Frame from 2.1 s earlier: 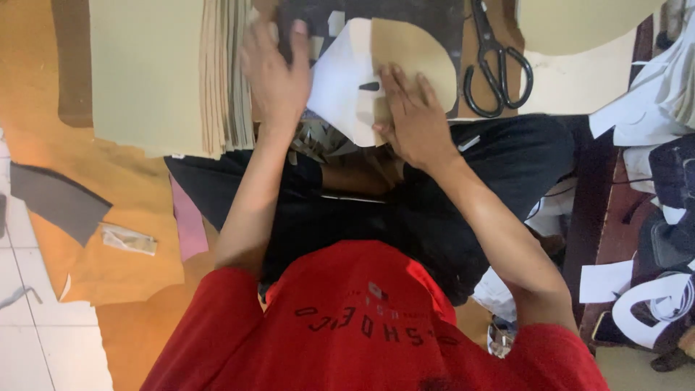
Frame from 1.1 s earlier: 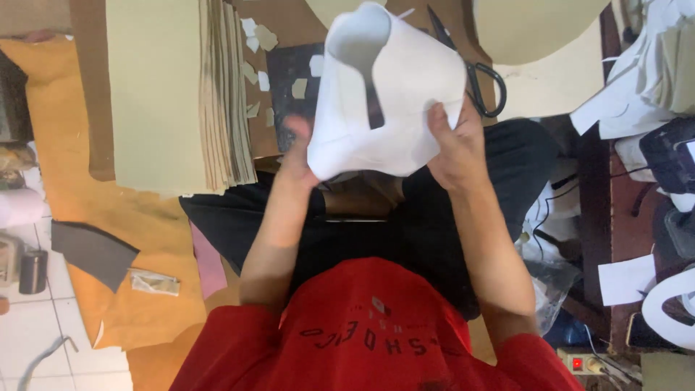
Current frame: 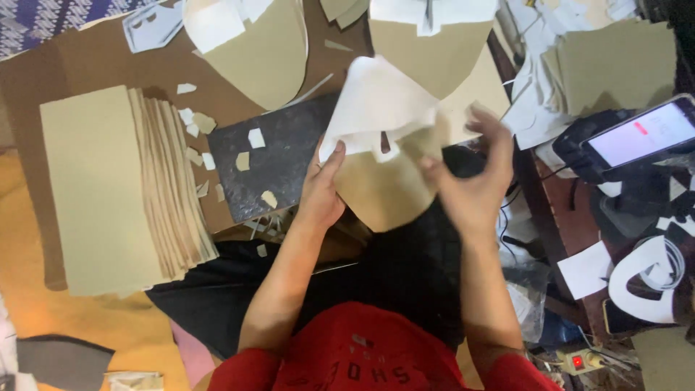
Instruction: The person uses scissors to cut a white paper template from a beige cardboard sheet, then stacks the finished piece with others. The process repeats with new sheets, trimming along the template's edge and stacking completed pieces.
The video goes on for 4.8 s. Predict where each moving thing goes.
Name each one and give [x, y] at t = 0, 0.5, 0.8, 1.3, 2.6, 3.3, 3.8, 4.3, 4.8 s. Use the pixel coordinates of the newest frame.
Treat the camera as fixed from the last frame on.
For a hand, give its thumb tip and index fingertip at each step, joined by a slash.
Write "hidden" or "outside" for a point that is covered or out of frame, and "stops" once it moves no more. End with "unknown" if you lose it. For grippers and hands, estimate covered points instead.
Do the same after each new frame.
white and beige shoe upper piece: [384, 147] [433, 75] [434, 58] [431, 32] [420, 100] stops
white and beige shoe upper piece: [250, 43] [250, 43] [250, 43] [250, 43] [263, 34] [255, 94] [312, 151] [313, 174] [318, 174]
black scissors: [389, 124] [389, 124] [389, 124] [389, 124] [381, 116] [359, 137] [362, 137] [353, 147] [349, 231]
left hand: [343, 144]/[342, 126] [381, 46]/[385, 54] [380, 35]/[385, 48] outside [214, 41]/[200, 48] [239, 129]/[238, 120] [243, 209]/[259, 206] [286, 157]/[259, 133] [308, 184]/[314, 177]
right hand: [413, 159]/[460, 120] [482, 60]/[497, 26] [484, 40]/[498, 11] [495, 2]/[502, 3] [392, 140]/[403, 115] [342, 165]/[345, 165] [337, 171]/[348, 145] [351, 162]/[366, 147] [358, 239]/[359, 255]

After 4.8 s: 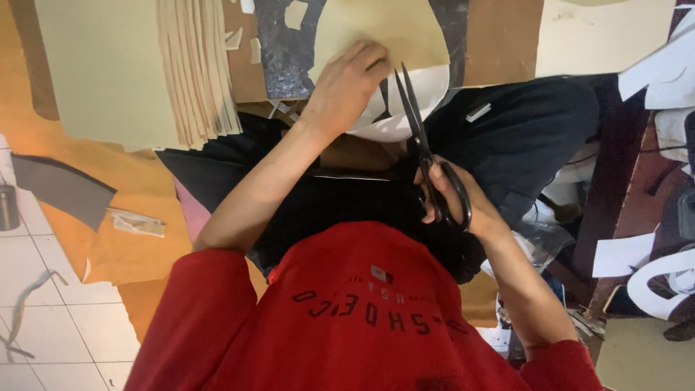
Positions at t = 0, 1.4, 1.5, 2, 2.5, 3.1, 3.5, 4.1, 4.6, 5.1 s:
white and beige shoe upper piece: [386, 63] [378, 70] [378, 71] [379, 71] [380, 70] [380, 64] [384, 49] [387, 58] stops
black scissors: [426, 157] [403, 164] [399, 162] [387, 158] [390, 157] [477, 61] [451, 104] [415, 154] [415, 152] [408, 145]
left hand: [375, 75]/[387, 68] [366, 79]/[364, 74] [369, 91]/[363, 72] [367, 96]/[355, 86] [369, 97]/[358, 85] [361, 55]/[366, 59] [369, 40]/[365, 43] [376, 69]/[375, 73] [375, 59]/[374, 64] [368, 70]/[369, 76]
right hand: [429, 168]/[416, 183] [407, 168]/[410, 196] [400, 166]/[405, 193] [382, 167]/[395, 186] [384, 172]/[391, 181] [444, 87]/[473, 87] [373, 115]/[420, 84] [438, 164]/[402, 190] [451, 151]/[407, 185] [407, 164]/[400, 185]

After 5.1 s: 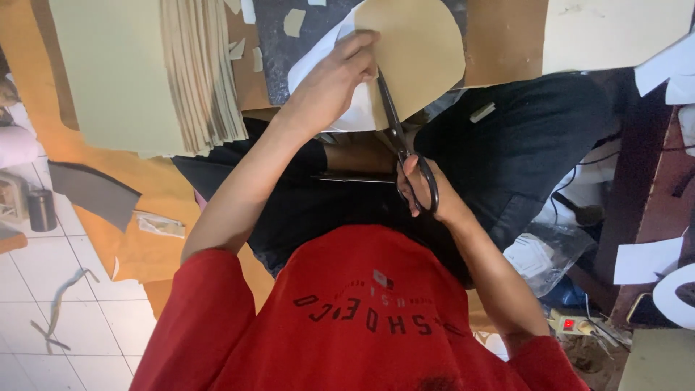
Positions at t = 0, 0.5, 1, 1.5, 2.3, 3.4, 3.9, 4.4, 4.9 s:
white and beige shoe upper piece: [382, 63] [385, 62] [385, 61] [383, 59] [383, 59] [368, 65] [372, 57] [379, 25] [382, 33]
black scissors: [403, 147] [417, 129] [422, 124] [425, 114] [428, 109] outside [504, 0] stops
right hand: [404, 166]/[400, 186] [439, 131]/[426, 169] [449, 119]/[438, 163] [448, 109]/[442, 150] [460, 94]/[442, 146] [447, 38]/outside [309, 12]/outside [404, 18]/[426, 1] [389, 16]/outside

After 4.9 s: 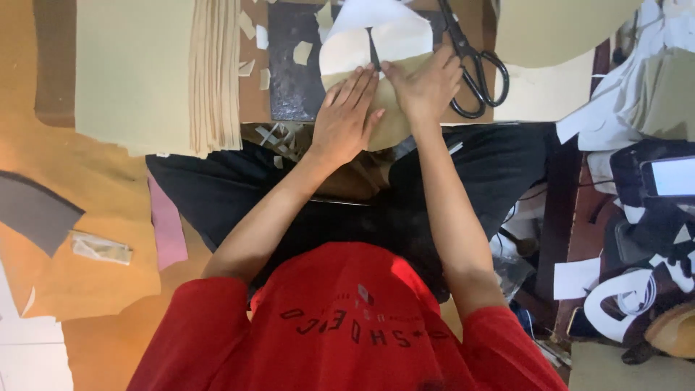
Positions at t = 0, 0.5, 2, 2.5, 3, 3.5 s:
white and beige shoe upper piece: [378, 71] [396, 67] outside outside outside outside
left hand: [385, 106]/[377, 71] [363, 68]/[338, 39] outside outside outside [560, 31]/outside
right hand: [385, 59]/[440, 46] [437, 44]/[452, 38] outside outside outside [513, 81]/[522, 71]

